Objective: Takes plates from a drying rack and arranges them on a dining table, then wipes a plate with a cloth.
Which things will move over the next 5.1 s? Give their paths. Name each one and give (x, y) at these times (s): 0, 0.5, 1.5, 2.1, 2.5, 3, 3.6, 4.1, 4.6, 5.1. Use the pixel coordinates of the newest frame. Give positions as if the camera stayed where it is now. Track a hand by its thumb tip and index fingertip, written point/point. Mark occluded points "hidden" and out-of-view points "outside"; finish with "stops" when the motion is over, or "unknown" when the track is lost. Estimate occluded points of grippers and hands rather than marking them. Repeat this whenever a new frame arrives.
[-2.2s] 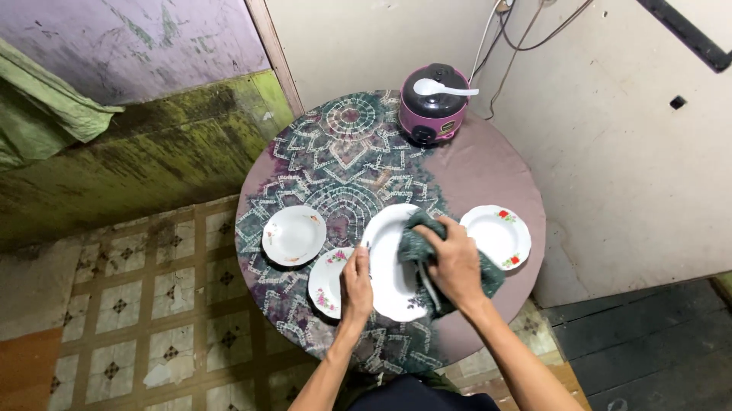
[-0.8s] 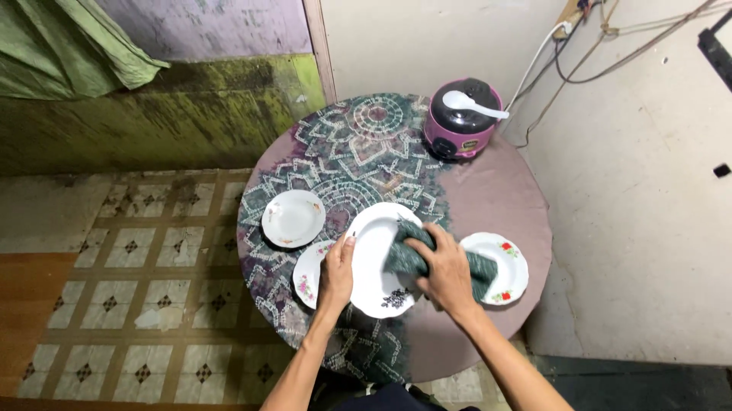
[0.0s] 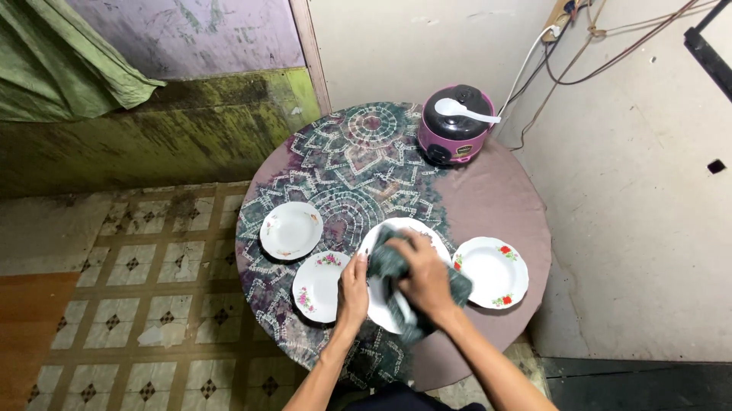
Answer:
white bowl with dark floral pattern: (403, 274) (405, 284) (395, 271) (403, 294) (400, 295) (412, 297) (379, 275) (377, 263) (367, 268) (382, 259)
dark green cloth: (414, 283) (425, 277) (440, 278) (431, 273) (426, 278) (405, 287) (439, 285) (434, 288) (423, 277) (430, 288)
left hand: (357, 255)/(364, 247) (368, 258)/(373, 252) (364, 256)/(372, 248) (367, 267)/(376, 266) (365, 266)/(365, 260) (361, 276)/(367, 264) (342, 265)/(358, 259) (338, 256)/(343, 240) (325, 266)/(340, 259) (322, 246)/(348, 248)
right hand: (398, 283)/(385, 250) (409, 278)/(400, 243) (425, 272)/(422, 237) (417, 267)/(420, 232) (408, 266)/(413, 232) (391, 281)/(377, 246) (420, 280)/(410, 246) (403, 287)/(408, 254) (417, 255)/(428, 229) (420, 273)/(423, 263)

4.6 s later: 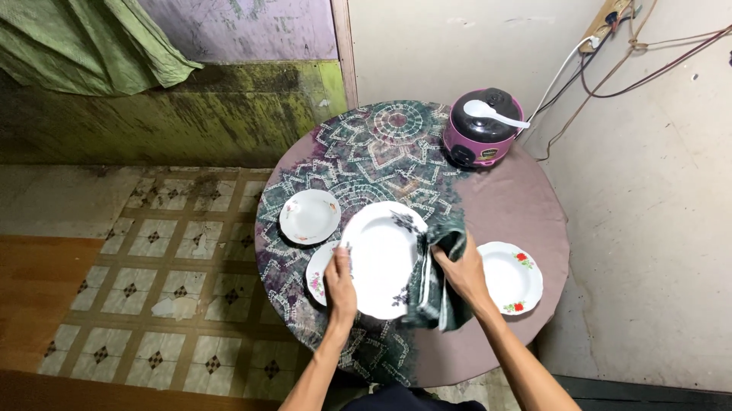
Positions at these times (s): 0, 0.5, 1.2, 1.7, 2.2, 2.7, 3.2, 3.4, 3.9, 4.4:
white bowl with dark floral pattern: (383, 259) (398, 252) (392, 251) (396, 258) (386, 279) (402, 273) (398, 277) (395, 247) (382, 240) (369, 232)
dark green cloth: (438, 274) (444, 286) (412, 299) (401, 268) (419, 263) (439, 276) (439, 270) (439, 274) (411, 255) (404, 278)
left hand: (342, 253)/(357, 248) (342, 233)/(366, 238) (355, 239)/(364, 219) (376, 258)/(386, 250) (379, 264)/(391, 243) (377, 272)/(388, 245) (383, 264)/(393, 265) (348, 245)/(365, 242) (359, 242)/(369, 248) (340, 230)/(352, 233)
right hand: (434, 251)/(447, 227) (435, 269)/(439, 261) (389, 318)/(383, 271) (380, 257)/(381, 214) (408, 240)/(413, 205) (446, 228)/(436, 233) (435, 237)/(443, 237) (448, 257)/(447, 245) (414, 262)/(421, 226) (386, 297)/(391, 274)

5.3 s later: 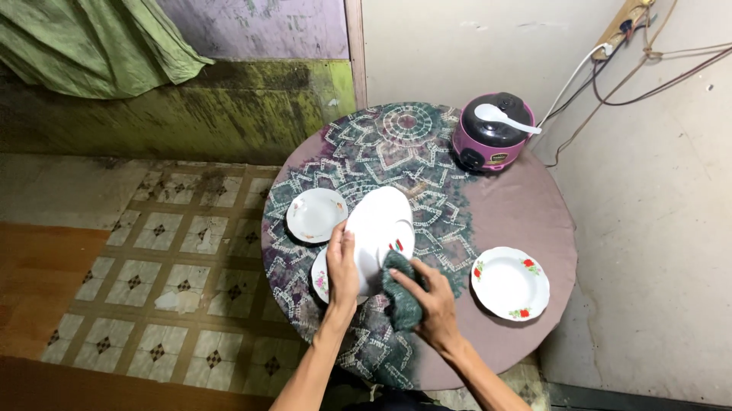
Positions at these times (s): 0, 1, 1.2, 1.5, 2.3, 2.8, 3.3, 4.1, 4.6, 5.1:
white bowl with dark floral pattern: (379, 239) (421, 248) (431, 256) (452, 262) (463, 233) (463, 241) (458, 247) (418, 246) (412, 244) (412, 257)
dark green cloth: (404, 291) (458, 275) (482, 277) (512, 276) (488, 270) (488, 271) (464, 295) (441, 298) (434, 274) (438, 295)
left hand: (346, 231)/(357, 225) (376, 241)/(392, 229) (390, 238)/(397, 238) (473, 241)/(477, 228) (435, 206)/(441, 220) (438, 216)/(446, 221) (426, 227)/(437, 228) (393, 223)/(412, 231) (391, 221)/(402, 212) (388, 220)/(406, 221)
right hand: (392, 296)/(396, 265) (469, 241)/(458, 237) (486, 252)/(487, 245) (504, 253)/(509, 241) (476, 268)/(498, 251) (483, 277)/(502, 248) (490, 265)/(483, 261) (436, 306)/(437, 270) (407, 297)/(407, 252) (411, 309)/(414, 267)

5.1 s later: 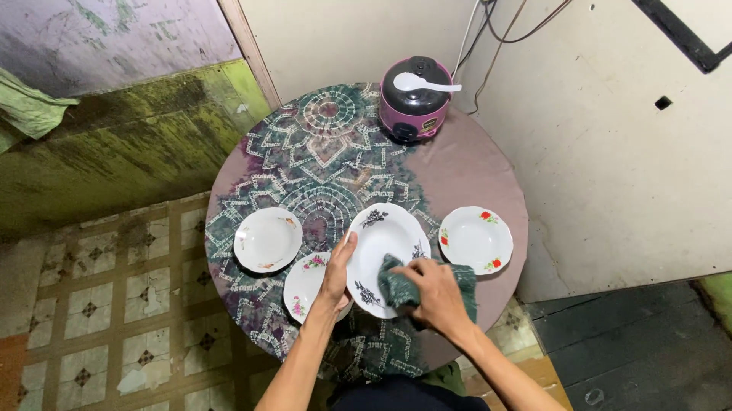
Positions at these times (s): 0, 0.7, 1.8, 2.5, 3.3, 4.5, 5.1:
white bowl with dark floral pattern: (387, 259) (376, 257) (396, 258) (398, 266) (397, 258) (393, 253) (372, 238)
dark green cloth: (423, 287) (426, 255) (406, 275) (412, 257) (402, 257) (407, 262) (424, 249)
left hand: (351, 232)/(368, 223) (339, 233)/(361, 225) (354, 235)/(379, 232) (351, 234)/(378, 233) (352, 228)/(383, 228) (365, 237)/(372, 215) (343, 226)/(351, 205)
right hand: (402, 310)/(392, 268) (407, 267)/(393, 234) (375, 262)/(379, 224) (390, 268)/(376, 227) (379, 248)/(378, 211) (390, 250)/(393, 209) (405, 252)/(411, 217)

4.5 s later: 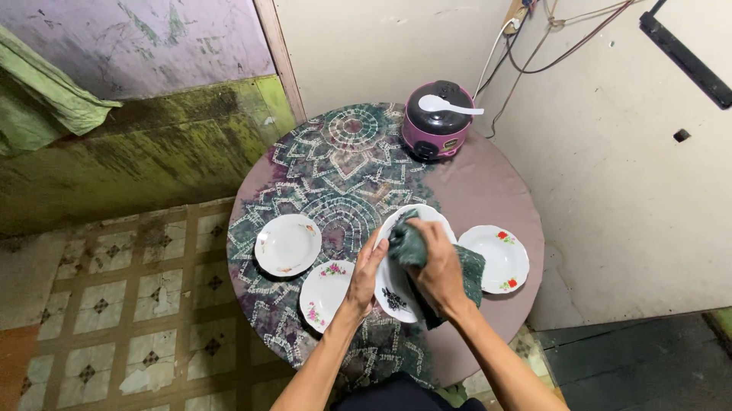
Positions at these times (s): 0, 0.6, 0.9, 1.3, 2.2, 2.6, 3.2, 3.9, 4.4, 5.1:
white bowl with dark floral pattern: (412, 263) (393, 245) (391, 243) (399, 281) (408, 272) (390, 280) (376, 280) (382, 326) (325, 234) (309, 192)
dark green cloth: (432, 265) (445, 255) (434, 268) (468, 269) (451, 274) (431, 307) (434, 319) stops
left hand: (386, 244)/(391, 225) (366, 232)/(374, 213) (359, 240)/(364, 217) (376, 254)/(384, 235) (374, 252)/(380, 248) (358, 268)/(362, 268) (337, 274)/(342, 271) (350, 338)/(339, 326) (292, 253)/(286, 237) (281, 199)/(279, 186)
right hand: (409, 259)/(415, 219) (423, 263)/(430, 228) (422, 267)/(430, 244) (446, 280)/(437, 249) (424, 268)/(418, 234) (423, 283)/(435, 264) (416, 270)/(423, 256) (419, 320)/(419, 300) (362, 226)/(362, 210) (330, 193)/(339, 179)

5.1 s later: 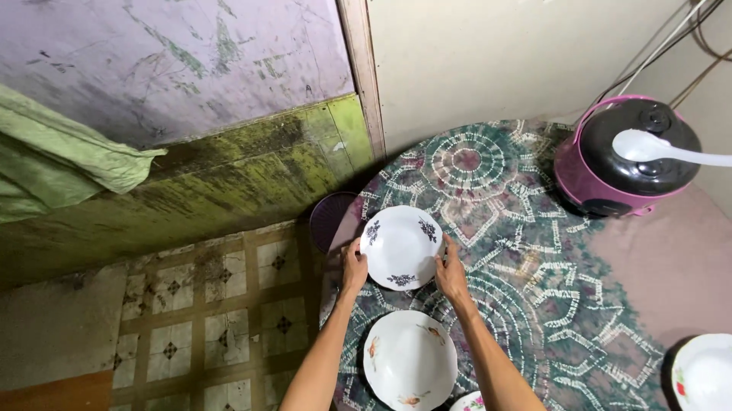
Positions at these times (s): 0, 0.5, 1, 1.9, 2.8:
left hand: (363, 254)/(360, 237) (373, 253)/(358, 230) (484, 301)/(479, 275) outside (628, 363)/(608, 333)
right hand: (437, 256)/(445, 233) (449, 273)/(467, 247) (658, 339)/(653, 320) outside outside

